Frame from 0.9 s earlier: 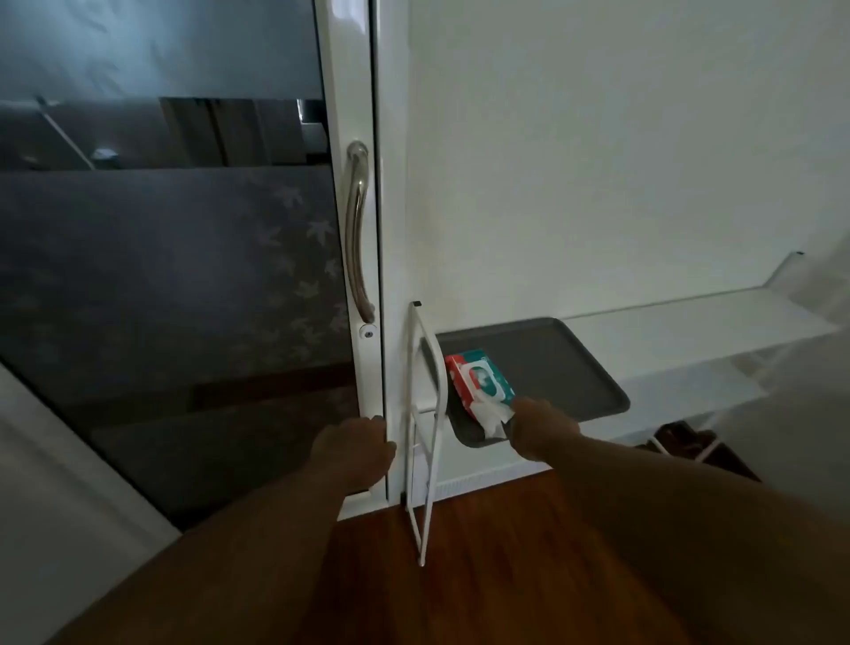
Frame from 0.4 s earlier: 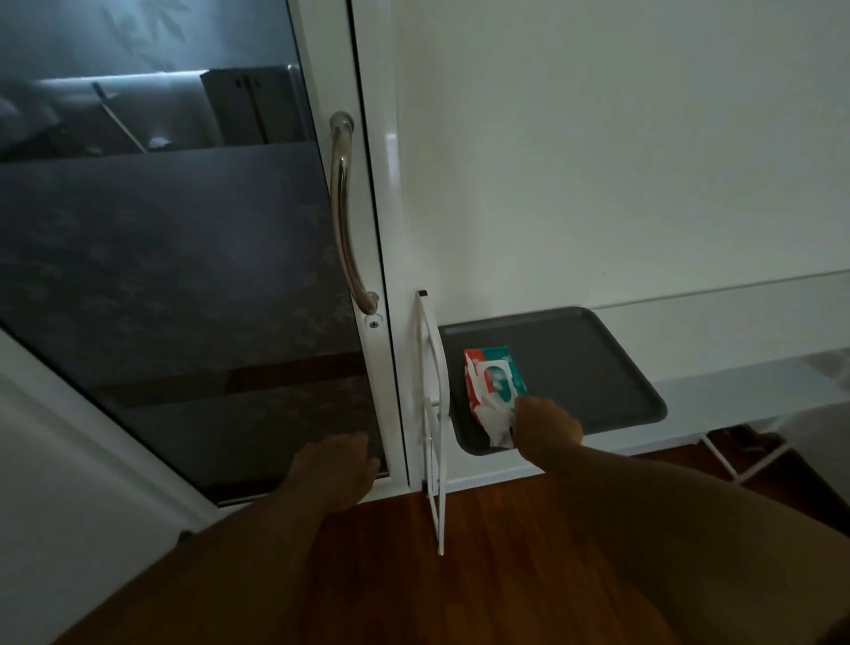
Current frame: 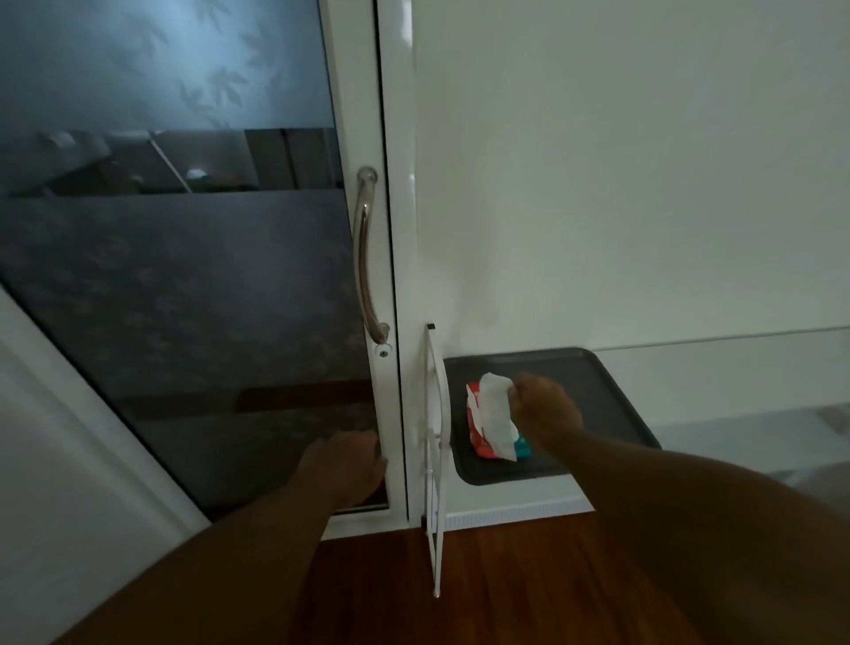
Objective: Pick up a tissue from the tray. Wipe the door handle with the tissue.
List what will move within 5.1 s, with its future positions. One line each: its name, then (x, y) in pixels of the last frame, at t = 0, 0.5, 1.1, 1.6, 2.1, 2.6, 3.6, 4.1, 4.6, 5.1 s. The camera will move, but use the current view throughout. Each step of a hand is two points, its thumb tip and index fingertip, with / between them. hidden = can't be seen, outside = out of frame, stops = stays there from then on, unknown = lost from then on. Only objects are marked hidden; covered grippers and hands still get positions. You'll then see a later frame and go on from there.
white tissue: (497, 415) (333, 351) outside hidden hidden hidden hidden hidden hidden hidden
left hand: (389, 456)/(378, 438) (210, 483)/(198, 480) outside unknown
right hand: (512, 385)/(516, 399) (334, 319)/(338, 334) outside unknown

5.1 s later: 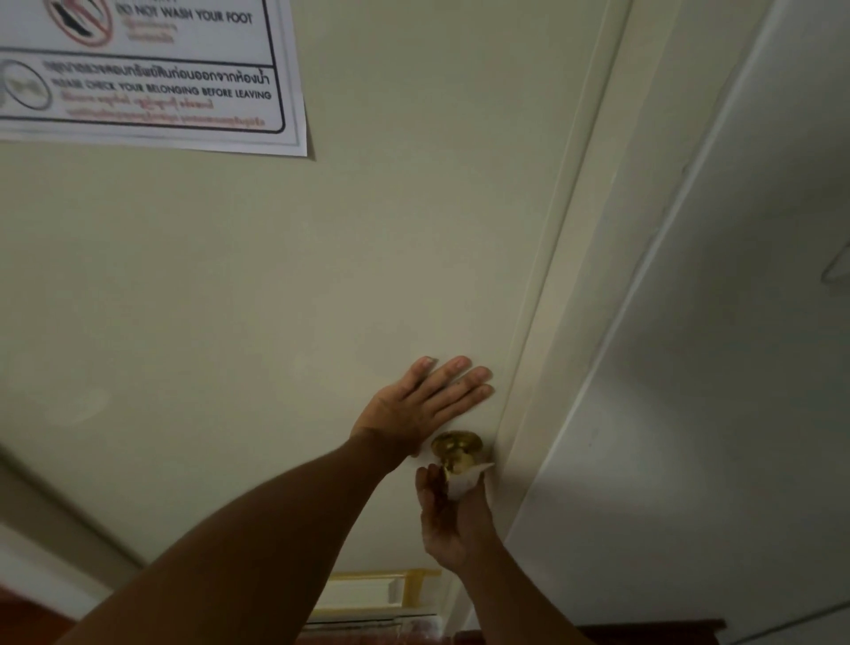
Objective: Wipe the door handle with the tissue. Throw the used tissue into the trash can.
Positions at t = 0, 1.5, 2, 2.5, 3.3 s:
white tissue: (465, 479) (485, 422) (442, 443) (120, 589) outside
left hand: (430, 424)/(484, 383) (451, 469)/(440, 401) (381, 491)/(346, 441) outside outside
right hand: (471, 455)/(420, 467) (483, 450)/(471, 419) (449, 442)/(449, 450) (118, 589)/(142, 581) outside

